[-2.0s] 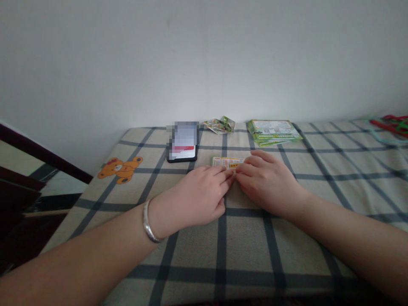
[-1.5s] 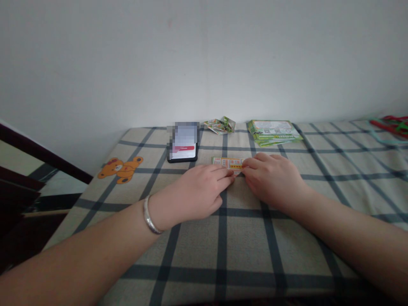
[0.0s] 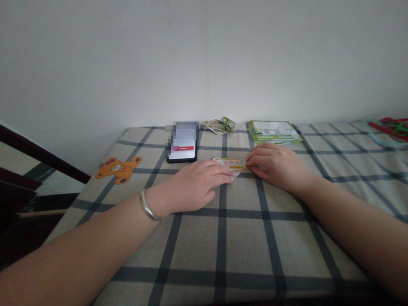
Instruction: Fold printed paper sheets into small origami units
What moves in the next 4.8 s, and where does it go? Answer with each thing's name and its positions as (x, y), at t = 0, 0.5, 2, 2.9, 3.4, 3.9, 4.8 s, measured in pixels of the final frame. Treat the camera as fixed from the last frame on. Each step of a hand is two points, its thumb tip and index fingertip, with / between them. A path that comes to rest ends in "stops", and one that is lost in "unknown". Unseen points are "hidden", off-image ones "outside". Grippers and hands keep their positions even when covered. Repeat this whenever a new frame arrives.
folded printed paper sheet: (233, 166) (233, 165) (228, 170) (229, 174) (231, 175) (233, 169) (234, 168)
left hand: (217, 187)/(234, 183) (221, 187)/(236, 177) (223, 185)/(221, 181) (220, 181)/(226, 180) (219, 182)/(225, 182) (221, 176)/(220, 178) (216, 164)/(221, 154)
right hand: (252, 165)/(249, 167) (250, 164)/(249, 165) (239, 186)/(237, 182) (239, 185)/(236, 181) (238, 190)/(234, 179) (246, 173)/(240, 171) (246, 167)/(246, 166)

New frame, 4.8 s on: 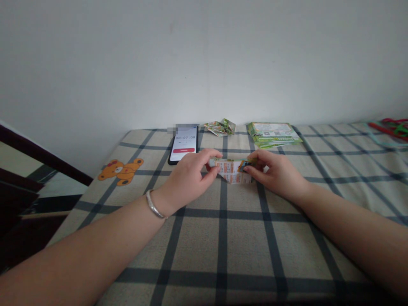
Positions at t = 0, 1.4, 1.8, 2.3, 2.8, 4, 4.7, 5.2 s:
left hand: (216, 167)/(221, 157) (223, 188)/(232, 181) (224, 189)/(233, 181) (223, 190)/(233, 182) (223, 191)/(235, 185) (220, 192)/(232, 181) (222, 191)/(233, 185) (221, 191)/(233, 185)
right hand: (246, 169)/(246, 168) (252, 169)/(244, 171) (255, 178)/(244, 177) (251, 182)/(244, 181) (244, 177)/(240, 179) (239, 172)/(239, 173) (239, 172)/(236, 173) (238, 179)/(235, 176)

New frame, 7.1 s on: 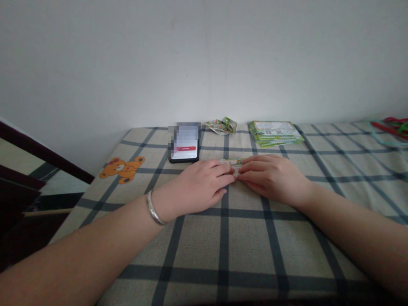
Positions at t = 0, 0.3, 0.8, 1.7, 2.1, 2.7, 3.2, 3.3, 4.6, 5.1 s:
left hand: (226, 190)/(235, 180) (227, 190)/(233, 182) (227, 189)/(233, 184) (226, 188)/(232, 184) (225, 187)/(234, 183) (224, 189)/(232, 182) (225, 186)/(232, 177) (225, 185)/(231, 175) (226, 191)/(231, 175) (224, 181)/(231, 169)
right hand: (246, 180)/(239, 180) (244, 180)/(240, 180) (249, 175)/(247, 179) (255, 167)/(255, 173) (256, 166)/(258, 172) (246, 169)/(244, 159) (247, 170)/(243, 161) (247, 170)/(243, 163) (244, 179)/(234, 164) (243, 179)/(236, 170)

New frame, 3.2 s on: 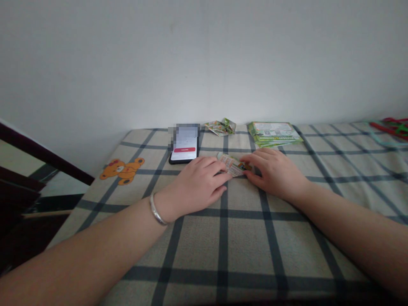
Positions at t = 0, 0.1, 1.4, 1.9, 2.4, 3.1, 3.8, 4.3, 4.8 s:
folded printed paper sheet: (234, 167) (234, 167) (232, 173) (231, 173) (230, 175) stops
left hand: (224, 187)/(230, 178) (223, 186)/(230, 176) (224, 192)/(229, 176) (222, 182)/(229, 170) (224, 186)/(230, 171) (224, 186)/(229, 178) (226, 187)/(225, 180) stops
right hand: (245, 171)/(241, 162) (246, 171)/(242, 164) (243, 179)/(233, 166) (242, 180)/(235, 171) (240, 184)/(234, 179) (240, 186)/(236, 184) (239, 185)/(241, 186) (239, 187)/(235, 185) (240, 181)/(237, 182)

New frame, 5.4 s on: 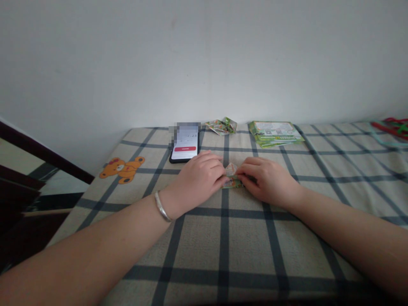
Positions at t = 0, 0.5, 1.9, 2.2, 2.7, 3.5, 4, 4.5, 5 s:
left hand: (229, 179)/(224, 178) (227, 178)/(223, 178) (230, 183)/(233, 179) (225, 185)/(234, 179) (226, 185)/(233, 181) (225, 185)/(233, 181) (224, 184)/(230, 181) (215, 181)/(219, 184) (211, 181)/(220, 187)
right hand: (240, 177)/(238, 179) (238, 174)/(239, 178) (242, 173)/(244, 174) (251, 172)/(246, 172) (247, 179)/(241, 182) (257, 177)/(253, 183) (263, 178)/(257, 182) stops

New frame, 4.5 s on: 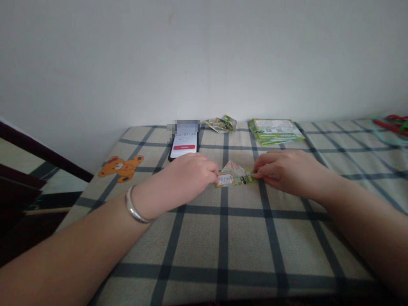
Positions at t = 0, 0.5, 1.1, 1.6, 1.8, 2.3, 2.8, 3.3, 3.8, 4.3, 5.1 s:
left hand: (213, 179)/(217, 182) (209, 180)/(219, 185) (217, 179)/(217, 180) (221, 179)/(228, 162) (222, 181)/(228, 162) (224, 177)/(231, 165) (224, 171)/(232, 166) (226, 186)/(226, 180) (221, 181)/(221, 179) (223, 178)/(225, 177) (223, 182)/(229, 180)
right hand: (264, 176)/(257, 179) (264, 176)/(258, 182) (248, 175)/(242, 170) (245, 176)/(240, 171) (246, 176)/(240, 171) (246, 176)/(247, 174) (249, 170)/(250, 174) (242, 175)/(245, 177) (246, 174)/(239, 170) (243, 182)/(239, 180) (242, 181)/(238, 181)

